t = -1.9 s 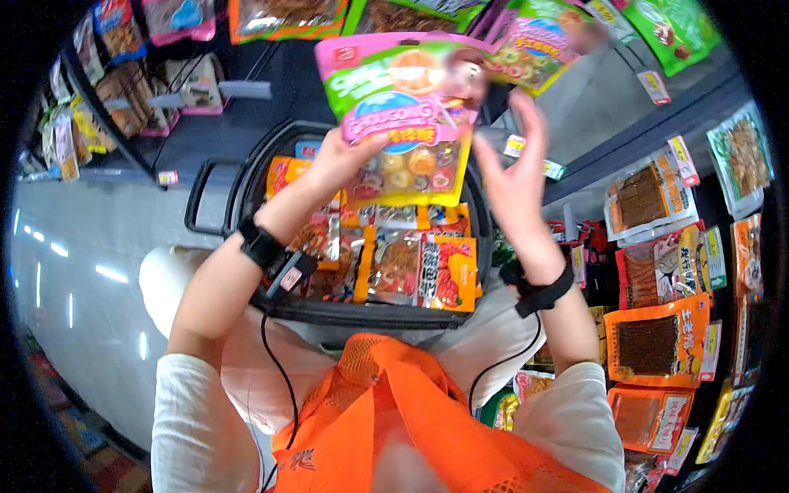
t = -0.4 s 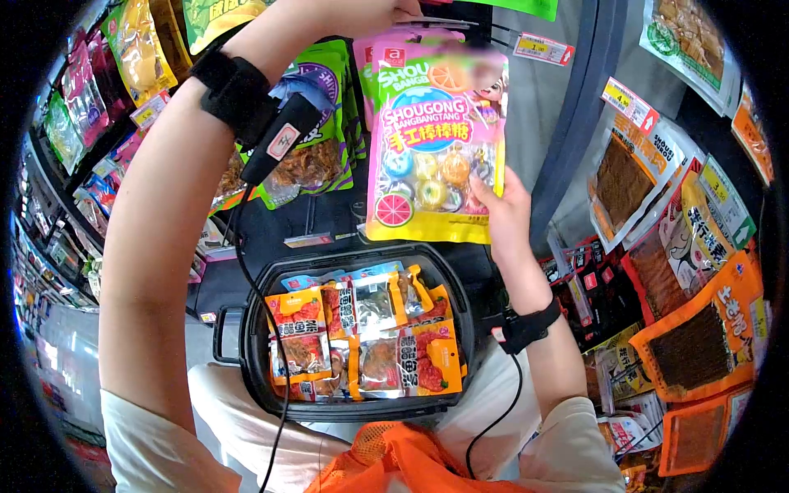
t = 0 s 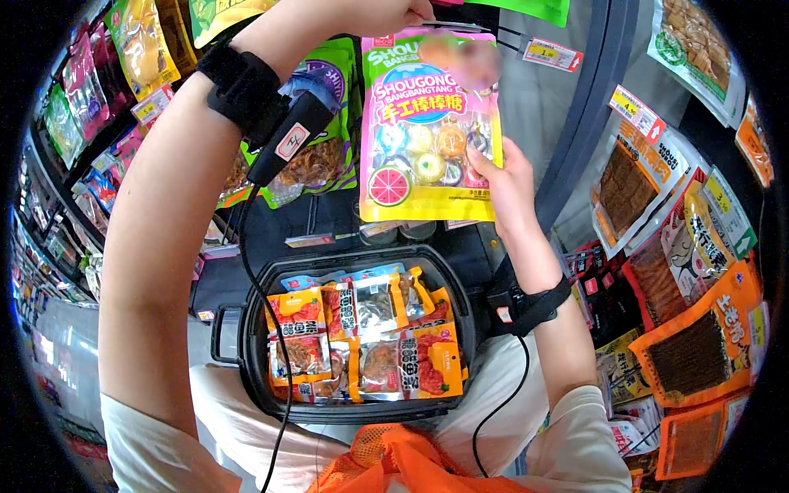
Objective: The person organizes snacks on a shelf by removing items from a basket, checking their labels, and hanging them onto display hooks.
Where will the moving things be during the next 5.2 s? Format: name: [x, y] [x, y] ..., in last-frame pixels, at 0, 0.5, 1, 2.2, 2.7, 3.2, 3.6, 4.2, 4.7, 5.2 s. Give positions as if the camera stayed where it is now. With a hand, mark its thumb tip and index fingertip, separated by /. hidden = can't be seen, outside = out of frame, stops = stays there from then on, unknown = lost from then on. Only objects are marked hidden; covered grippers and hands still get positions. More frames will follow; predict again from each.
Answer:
orange fish snack packet: [300, 336] [300, 336] [300, 336] [300, 336] [300, 336] [300, 336] [294, 338] [304, 346] [309, 337] [310, 313]
left hand: [417, 22]/[423, 25] [417, 24]/[424, 24] [410, 31]/[422, 28] [250, 480]/[511, 296] [354, 329]/[370, 235] [305, 301]/[305, 280] [292, 299]/[293, 287] [294, 323]/[298, 296] [303, 302]/[303, 295] [293, 278]/[291, 275]
right hand: [471, 147]/[474, 140] [460, 152]/[462, 146] [479, 144]/[460, 150] [491, 159]/[481, 163] [482, 176]/[475, 179] [377, 171]/[378, 175] [295, 168]/[308, 151] [396, 292]/[408, 282] [415, 299]/[423, 290] [417, 307]/[421, 301]

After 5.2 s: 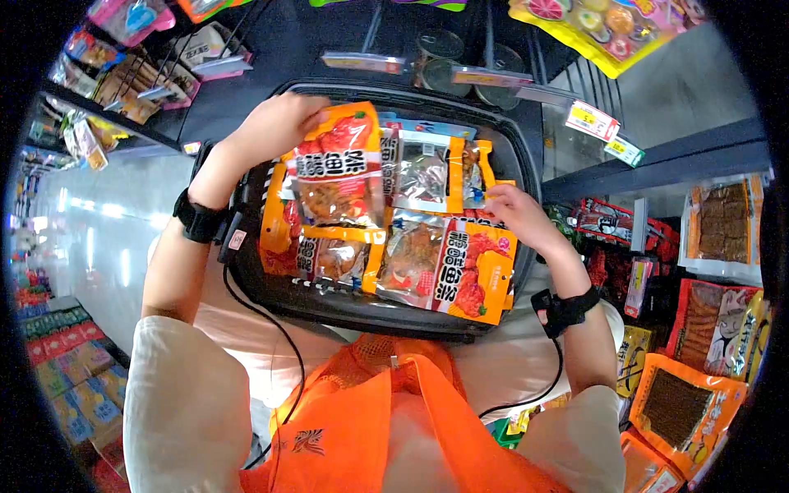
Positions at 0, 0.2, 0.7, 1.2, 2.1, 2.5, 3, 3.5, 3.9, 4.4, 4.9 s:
orange fish snack packet: [338, 170] [369, 163] [412, 126] [413, 168] [712, 140] [727, 135] [727, 114] [727, 111] [729, 107] hidden [688, 41]
left hand: [324, 114]/[320, 108] [337, 104]/[332, 104] [290, 50]/[303, 38] [397, 162]/[401, 132] unknown
right hand: [487, 200]/[488, 192] [472, 190]/[474, 178] [470, 169]/[460, 158] [423, 229]/[425, 207] [712, 171]/[710, 157] [730, 165]/[726, 152] [736, 151]/[734, 144] [741, 153]/[748, 147] [743, 159]/[753, 153] [697, 144]/[718, 133] [685, 42]/[681, 14]

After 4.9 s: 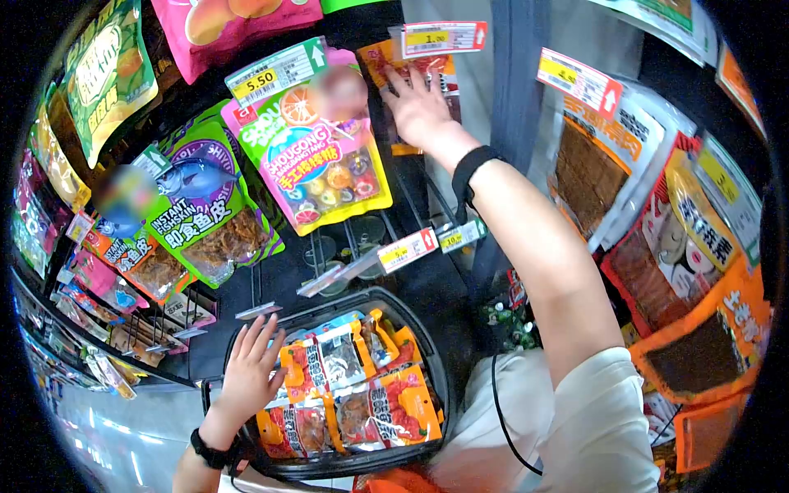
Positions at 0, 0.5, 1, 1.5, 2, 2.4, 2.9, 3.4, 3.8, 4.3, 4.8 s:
orange fish snack packet: [412, 96] [403, 80] [403, 80] [403, 80] [403, 80] [403, 80] [403, 80] [388, 80] [381, 76] [389, 73] [380, 98]
left hand: [283, 369]/[281, 333] [282, 357]/[276, 326] [260, 380]/[255, 356] [267, 375]/[265, 353] [272, 375]/[271, 354] [272, 377]/[272, 355] [353, 328]/[368, 300] [416, 80]/[407, 52] [388, 74]/[376, 54] [430, 127]/[423, 99] [291, 341]/[302, 328]
right hand: [405, 106]/[386, 84] [391, 93]/[392, 91] [407, 22]/[416, 25] [421, 29]/[423, 37] [432, 30]/[434, 32] [395, 2]/[424, 14] [458, 180]/[454, 182] [459, 200]/[452, 199] [432, 195]/[431, 192] [445, 196]/[445, 197] [451, 247]/[443, 253]

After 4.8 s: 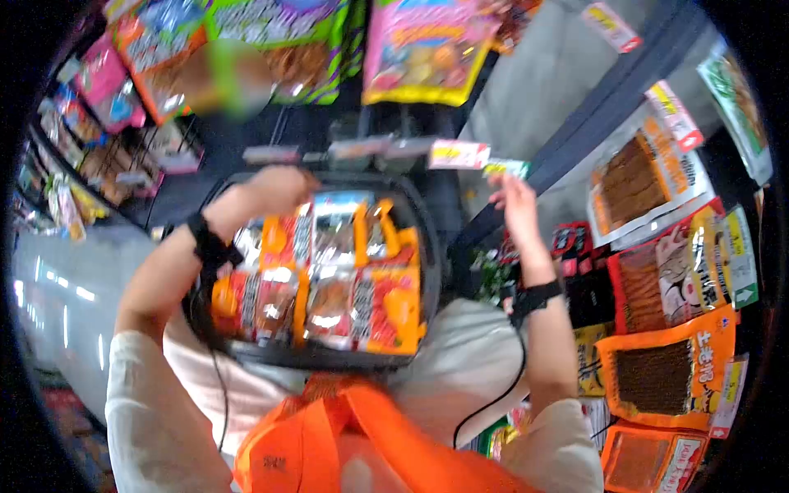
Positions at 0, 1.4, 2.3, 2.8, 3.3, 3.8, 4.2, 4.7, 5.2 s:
orange fish snack packet: [314, 234] [277, 199] [292, 195] [548, 119] [548, 79] [547, 64] [546, 68] [539, 63] [545, 62]
red 1.00 price tag: [611, 27] [611, 27] [611, 27] [627, 39] [607, 25] stops
left hand: [301, 197]/[317, 188] [259, 177]/[283, 184] [282, 181]/[288, 170] [637, 27]/[669, 32] [594, 6]/[601, 9] [597, 8]/[601, 14] [590, 0]/[605, 11] outside/[612, 14] [589, 5]/[611, 15]
right hand: [506, 172]/[492, 174] [283, 264]/[273, 251] [313, 171]/[317, 162] [594, 90]/[589, 89] [601, 67]/[593, 69] [606, 59]/[596, 64] [604, 60]/[596, 64] [596, 52]/[589, 61] [542, 70]/[537, 71]

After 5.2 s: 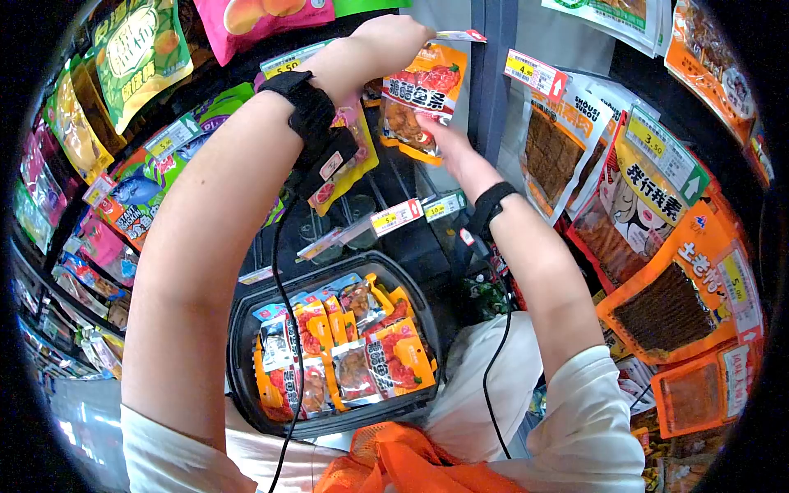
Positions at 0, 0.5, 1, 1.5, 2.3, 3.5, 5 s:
orange fish snack packet: [420, 102] [396, 89] [387, 85] [394, 82] hidden hidden hidden
orange fish snack packet: [377, 364] [377, 364] [377, 364] [377, 364] [377, 364] [324, 309] [283, 298]
left hand: [406, 41]/[432, 31] [408, 43]/[421, 45] [409, 50]/[421, 45] [415, 49]/[424, 46] [335, 240]/[343, 209] [311, 342]/[313, 327] [256, 311]/[264, 301]
right hand: [418, 113]/[420, 113] [408, 92]/[423, 100] [405, 76]/[414, 86] [407, 86]/[417, 101] [371, 145]/[374, 157] [282, 325]/[276, 321] [303, 319]/[300, 309]

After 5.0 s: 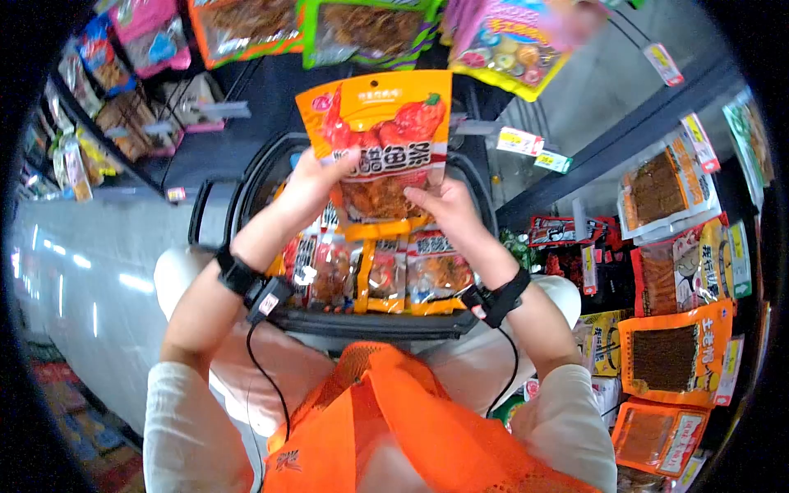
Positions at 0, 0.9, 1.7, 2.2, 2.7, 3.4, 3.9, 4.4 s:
orange fish snack packet: [380, 154] [604, 122] [621, 87] [619, 93] [625, 81] [582, 34] stops
left hand: [357, 152]/[365, 145] [666, 73]/[682, 79] [673, 66]/[668, 58] [624, 37]/outside [623, 42]/[615, 10] unknown
right hand: [407, 189]/[404, 177] [625, 146]/[626, 144] [639, 113]/[632, 107] [630, 112]/[628, 116] [608, 73]/[628, 59] [577, 30]/[587, 12] [573, 24]/[577, 6] [571, 52]/[583, 50]

